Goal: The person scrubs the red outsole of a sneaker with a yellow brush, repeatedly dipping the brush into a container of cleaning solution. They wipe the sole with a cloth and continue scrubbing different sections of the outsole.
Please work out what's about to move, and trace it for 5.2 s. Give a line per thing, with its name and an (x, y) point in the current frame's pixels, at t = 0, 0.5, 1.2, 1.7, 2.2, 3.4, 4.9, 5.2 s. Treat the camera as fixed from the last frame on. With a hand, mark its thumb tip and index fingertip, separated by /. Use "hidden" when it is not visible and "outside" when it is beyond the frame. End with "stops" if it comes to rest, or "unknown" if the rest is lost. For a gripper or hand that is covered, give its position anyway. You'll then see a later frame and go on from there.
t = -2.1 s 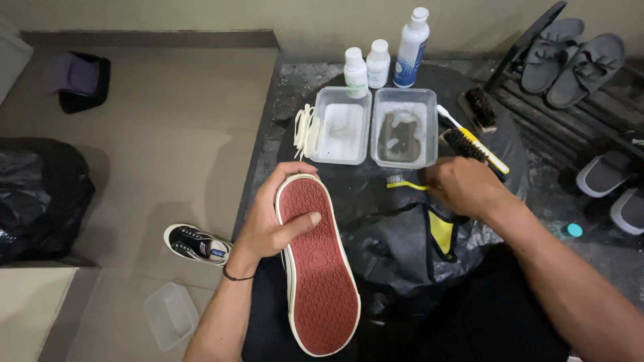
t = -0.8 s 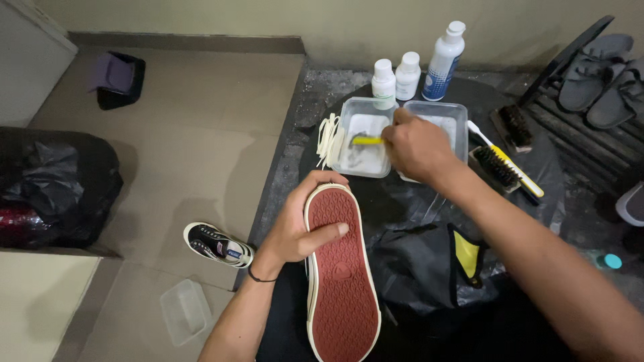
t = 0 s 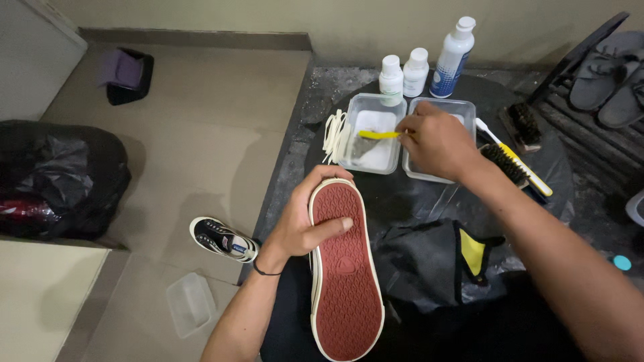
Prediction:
sneaker with red outsole: (345, 268) (347, 270) (364, 262) (372, 257) (372, 255) (343, 216) (359, 227) (357, 232)
small yellow brush: (396, 135) (405, 135) (458, 149) (471, 136) (464, 152) (462, 147) (461, 146) (456, 150)
left hand: (352, 232)/(351, 185) (353, 232)/(353, 185) (372, 224)/(372, 180) (380, 220)/(381, 177) (381, 214)/(382, 177) (298, 206)/(259, 193) (346, 278)/(310, 223) (346, 282)/(310, 226)
right hand: (403, 145)/(405, 138) (414, 145)/(411, 137) (467, 155)/(457, 148) (477, 150)/(475, 140) (475, 155)/(467, 152) (474, 156)/(467, 146) (474, 157)/(465, 146) (474, 160)/(460, 150)

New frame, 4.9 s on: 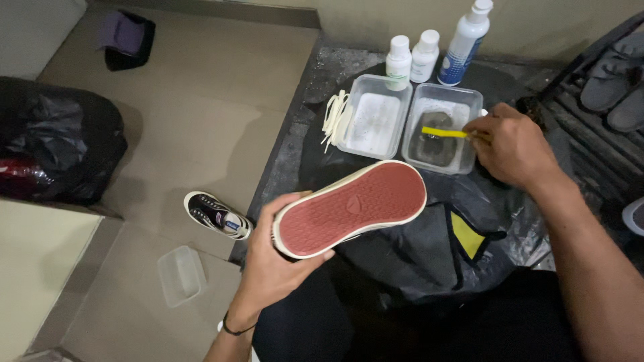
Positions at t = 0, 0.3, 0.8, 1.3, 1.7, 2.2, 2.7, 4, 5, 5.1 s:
sneaker with red outsole: (351, 208) (348, 213) (346, 214) (350, 219) (349, 222) (345, 222) stops
small yellow brush: (464, 135) (458, 138) (464, 135) (470, 119) (463, 133) (462, 137) (461, 137) (468, 120) (364, 207) (359, 211)
left hand: (333, 259)/(301, 201) (333, 262)/(301, 203) (329, 266)/(300, 209) (333, 273)/(305, 215) (331, 273)/(304, 218) (328, 278)/(300, 221) (327, 276)/(301, 219) (324, 283)/(304, 219) (331, 284)/(307, 219) (333, 286)/(307, 218)
right hand: (475, 147)/(468, 135) (476, 150)/(462, 139) (478, 143)/(472, 132) (483, 131)/(479, 117) (478, 143)/(471, 132) (476, 147)/(472, 137) (475, 146)/(468, 138) (490, 134)/(472, 120) (333, 216)/(355, 218) (327, 222)/(349, 220)

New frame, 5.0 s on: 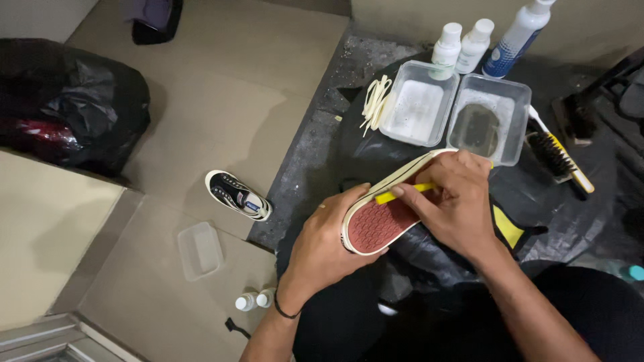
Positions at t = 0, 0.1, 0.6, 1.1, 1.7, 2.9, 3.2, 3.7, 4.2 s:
small yellow brush: (428, 185) (423, 188) (413, 194) (423, 195) (404, 213) (409, 205) (414, 196) (403, 215) (399, 222)
right hand: (395, 192)/(417, 196) (389, 197)/(410, 197) (372, 215)/(398, 210) (378, 213)/(403, 212) (357, 237)/(391, 235) (365, 235)/(394, 227) (367, 221)/(396, 211) (358, 244)/(389, 238) (354, 253)/(388, 244)

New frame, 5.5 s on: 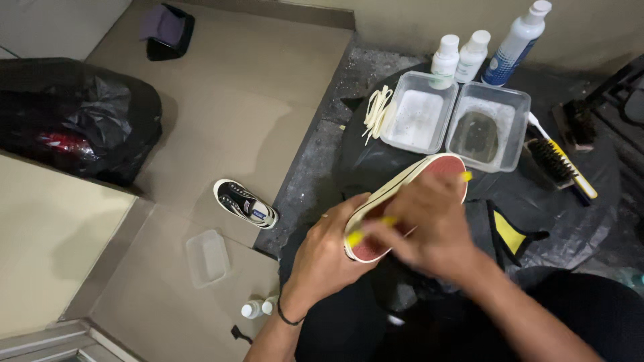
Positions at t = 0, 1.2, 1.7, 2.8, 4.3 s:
small yellow brush: (406, 210) (404, 213) (429, 192) (415, 206) (407, 211)
right hand: (362, 236)/(389, 233) (362, 230)/(387, 229) (393, 201)/(417, 204) (371, 218)/(395, 225) (362, 238)/(392, 231)

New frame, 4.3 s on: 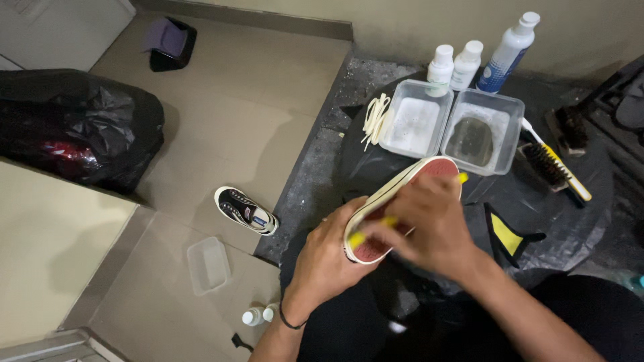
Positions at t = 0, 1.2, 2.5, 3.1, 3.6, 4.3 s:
small yellow brush: (406, 212) (416, 199) (426, 194) (412, 202) (437, 186) (433, 188)
right hand: (362, 239)/(391, 232) (378, 209)/(401, 211) (387, 207)/(414, 211) (374, 218)/(397, 219) (404, 199)/(427, 205) (401, 202)/(422, 207)

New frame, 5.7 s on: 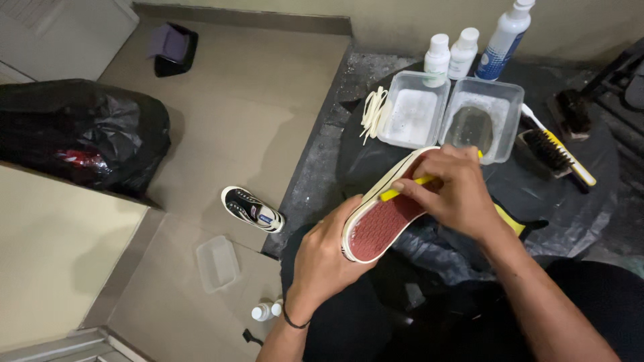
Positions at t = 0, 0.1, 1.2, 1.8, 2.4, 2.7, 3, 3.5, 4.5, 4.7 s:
small yellow brush: (430, 178) (414, 189) (388, 220) (382, 221) (376, 214) (376, 209) (378, 212) (380, 190) (379, 196) (378, 210)
right hand: (396, 194)/(420, 198) (374, 209)/(396, 207) (350, 249)/(375, 241) (346, 259)/(376, 244) (344, 252)/(364, 232) (348, 259)/(370, 234) (347, 256)/(372, 232) (345, 236)/(374, 214) (347, 240)/(374, 220) (347, 247)/(373, 228)

